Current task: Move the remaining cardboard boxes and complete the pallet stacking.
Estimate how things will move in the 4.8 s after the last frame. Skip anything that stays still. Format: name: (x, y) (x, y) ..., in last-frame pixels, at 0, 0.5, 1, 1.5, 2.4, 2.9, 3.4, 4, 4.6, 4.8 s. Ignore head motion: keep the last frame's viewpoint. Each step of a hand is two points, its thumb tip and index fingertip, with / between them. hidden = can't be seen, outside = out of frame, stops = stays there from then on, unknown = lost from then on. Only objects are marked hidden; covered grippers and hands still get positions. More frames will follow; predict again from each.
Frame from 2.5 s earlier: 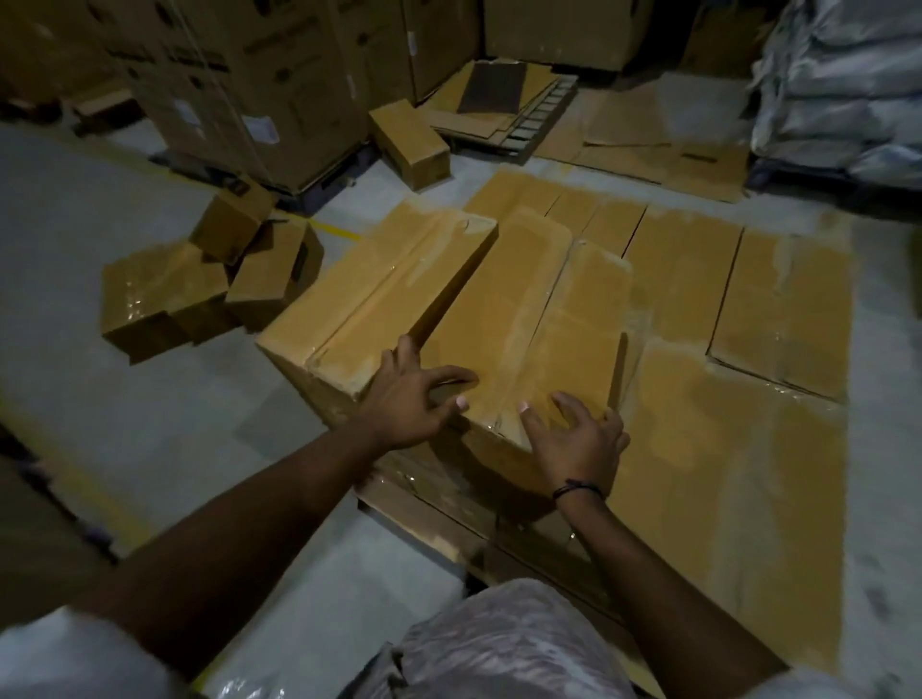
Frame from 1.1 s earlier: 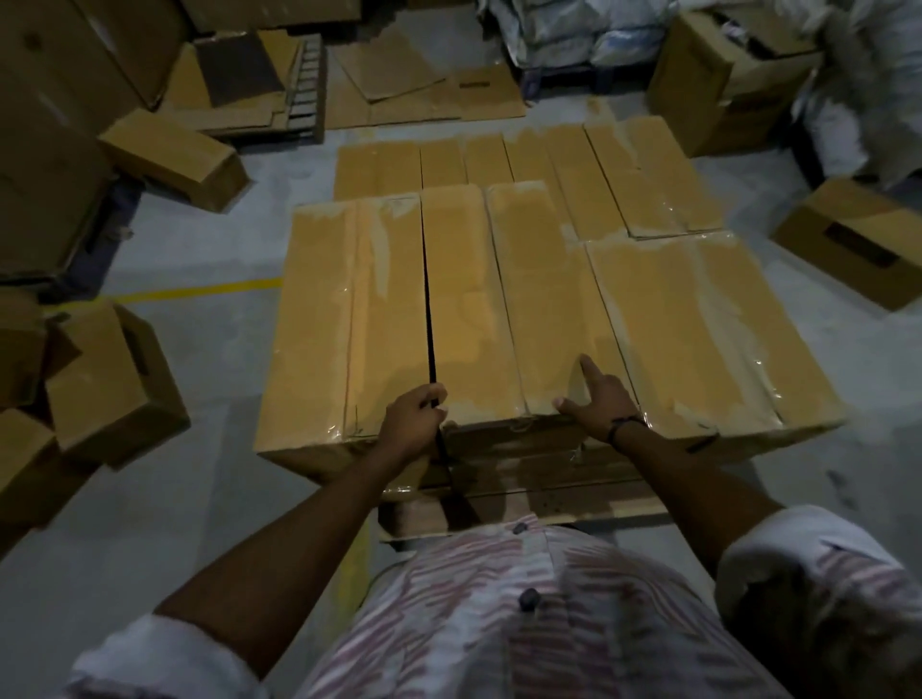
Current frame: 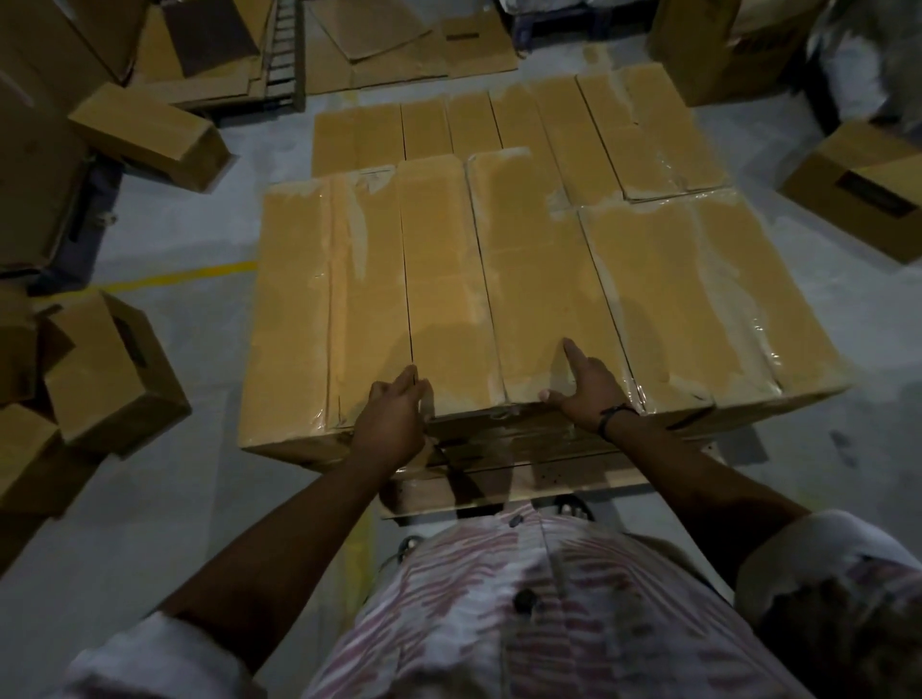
left hand: (418, 428)/(425, 383) (422, 421)/(423, 383) (418, 422)/(418, 372) (420, 407)/(419, 395) (562, 391)/(552, 364) (882, 398)/(868, 366) outside outside outside outside
right hand: (539, 393)/(567, 338) (541, 394)/(559, 335) (488, 413)/(495, 356) (481, 423)/(495, 357) (605, 404)/(634, 354) (920, 408)/outside outside outside outside outside

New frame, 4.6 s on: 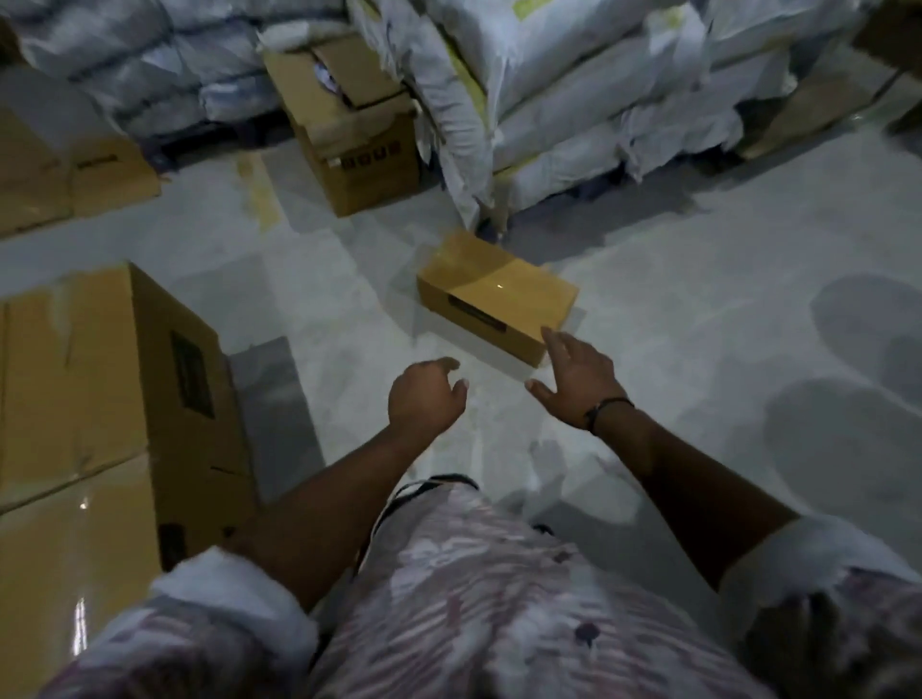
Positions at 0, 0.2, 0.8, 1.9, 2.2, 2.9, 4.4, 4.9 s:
cardboard box with yellow tape: (497, 294) (497, 294) (497, 294) (475, 308) (396, 330) (19, 607) outside outside
left hand: (464, 380)/(454, 363) (484, 335)/(471, 324) (498, 257)/(488, 263) (469, 287)/(449, 302) (395, 309)/(366, 335) outside outside outside
right hand: (527, 379)/(548, 326) (541, 323)/(555, 276) (542, 213)/(545, 196) (474, 280)/(465, 259) (412, 297)/(390, 272) (77, 589)/(21, 524) outside outside

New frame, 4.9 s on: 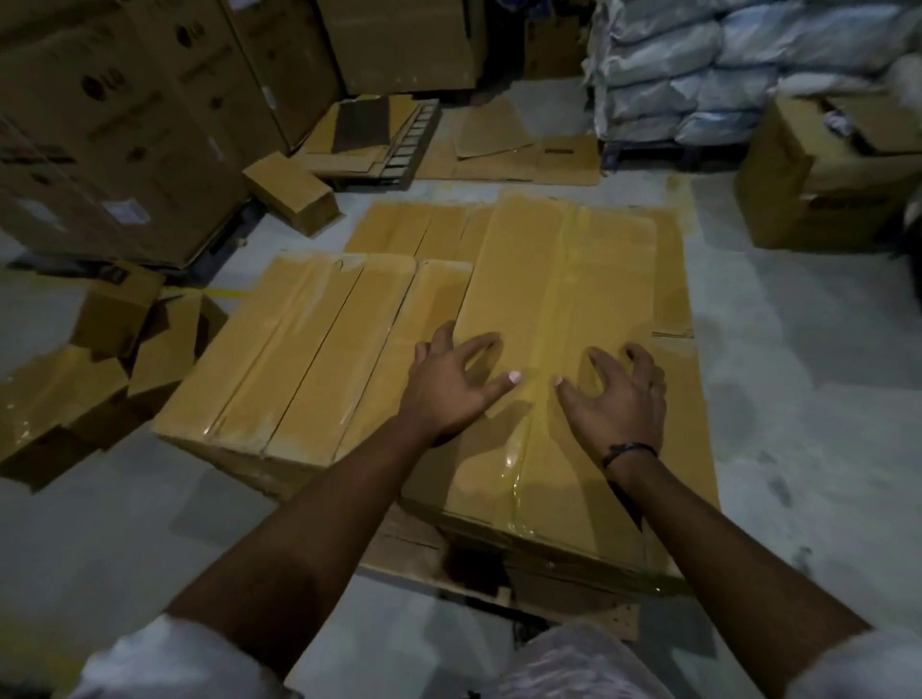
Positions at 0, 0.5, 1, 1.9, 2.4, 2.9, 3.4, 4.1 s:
cardboard box with yellow tape: (547, 360) (477, 399) (462, 395) (473, 391) (473, 391) (479, 390) (475, 391) (463, 393)
left hand: (518, 376)/(496, 333) (404, 496)/(420, 436) (394, 501)/(418, 435) (400, 496)/(419, 430) (399, 497)/(418, 432) (407, 502)/(418, 433) (409, 499)/(418, 432) (403, 505)/(414, 434)
right hand: (562, 381)/(591, 355) (495, 468)/(537, 425) (482, 517)/(540, 470) (488, 517)/(545, 462) (502, 509)/(568, 465) (525, 504)/(575, 475) (501, 521)/(558, 464) (430, 499)/(480, 464)

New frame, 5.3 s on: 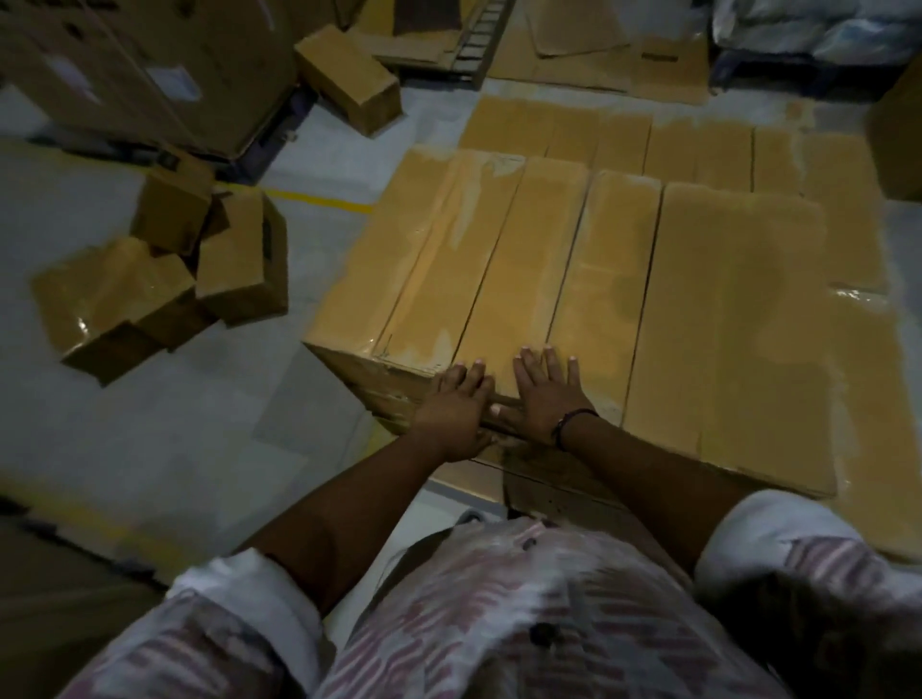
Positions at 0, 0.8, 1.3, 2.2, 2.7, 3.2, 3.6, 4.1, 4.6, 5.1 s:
cardboard box with shiny clear tape: (242, 257) (242, 257) (242, 257) (242, 257) (242, 257) (242, 257) (242, 250) (264, 168) (327, 52) outside
left hand: (496, 432)/(491, 370) (253, 417)/(207, 387) (108, 383)/(73, 360) (79, 233)/(72, 230) (86, 193)/(90, 196) (169, 227)/(176, 240) (217, 237)/(209, 234) (231, 132)/(234, 127) outside outside
right hand: (491, 407)/(518, 356) (259, 387)/(268, 329) (127, 351)/(148, 297) (105, 211)/(130, 187) (123, 176)/(151, 161) (195, 220)/(219, 211) (227, 229)/(248, 226) (238, 120)/(268, 130) (304, 3)/(336, 4) outside

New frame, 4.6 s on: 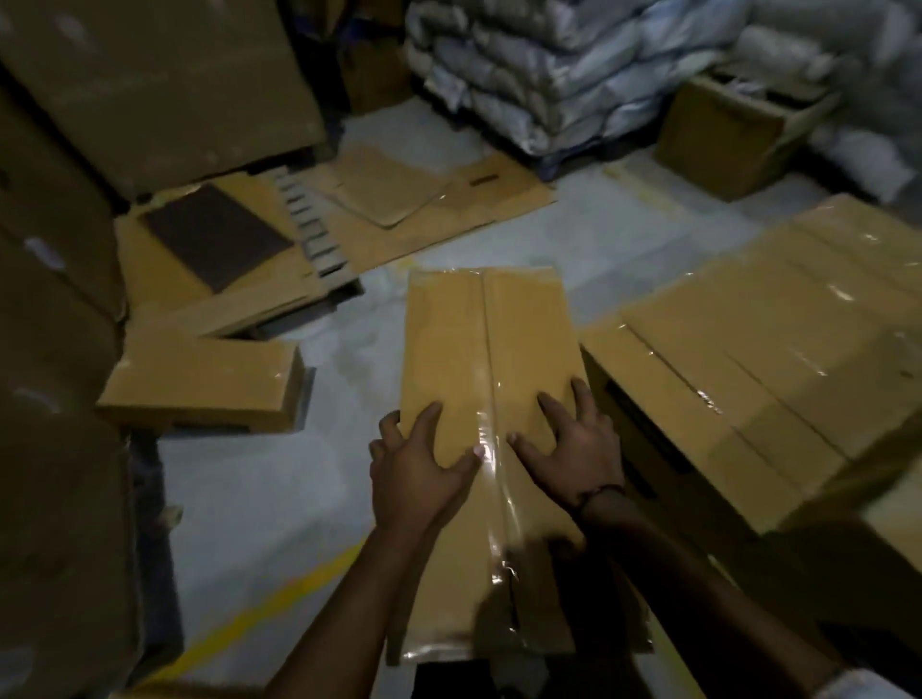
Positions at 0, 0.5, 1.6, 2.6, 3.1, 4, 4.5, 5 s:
cardboard box with shiny clear tape: (497, 454) (572, 258) (717, 170) (883, 88) outside outside outside outside
left hand: (482, 443)/(439, 400) (567, 209)/(550, 175) (725, 100)/(750, 84) (901, 14)/outside outside outside outside outside
right hand: (511, 436)/(541, 394) (596, 218)/(639, 204) (742, 126)/(780, 142) (905, 40)/outside outside outside outside outside

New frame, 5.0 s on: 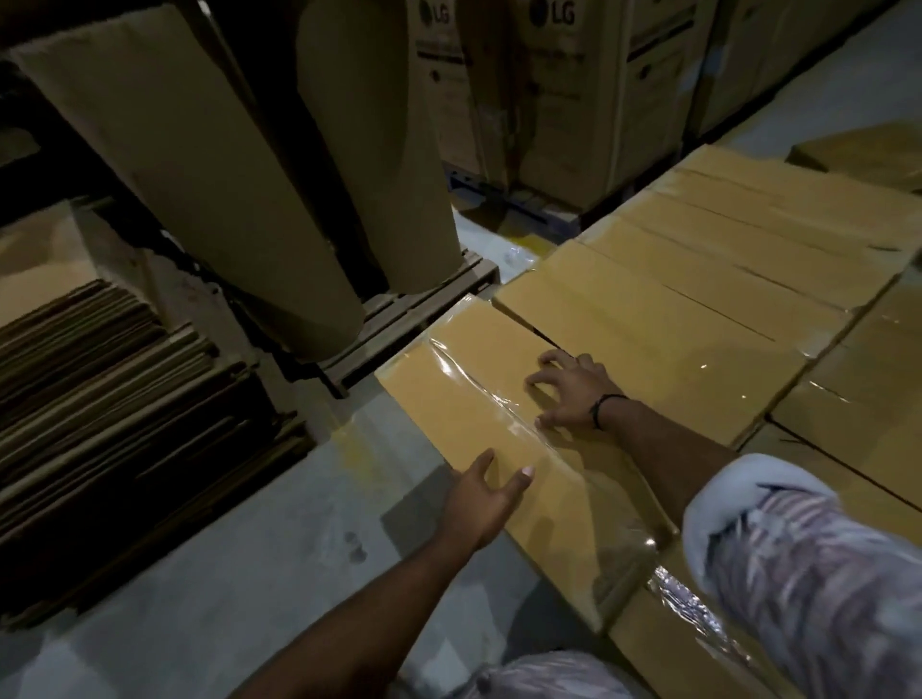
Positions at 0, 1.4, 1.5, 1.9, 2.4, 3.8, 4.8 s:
cardboard box with shiny clear tape: (519, 447) (485, 404) (484, 404) (479, 397) (482, 397) (477, 396) (469, 403)
left hand: (530, 465)/(491, 449) (428, 390)/(430, 357) (427, 391)/(431, 356) (418, 388)/(421, 355) (424, 382)/(427, 354) (448, 431)/(468, 388) (472, 478)/(502, 446)
right hand: (537, 427)/(529, 386) (530, 498)/(619, 521) (529, 499)/(618, 519) (517, 490)/(580, 507) (497, 497)/(565, 504) (504, 503)/(542, 499) (520, 544)/(550, 530)

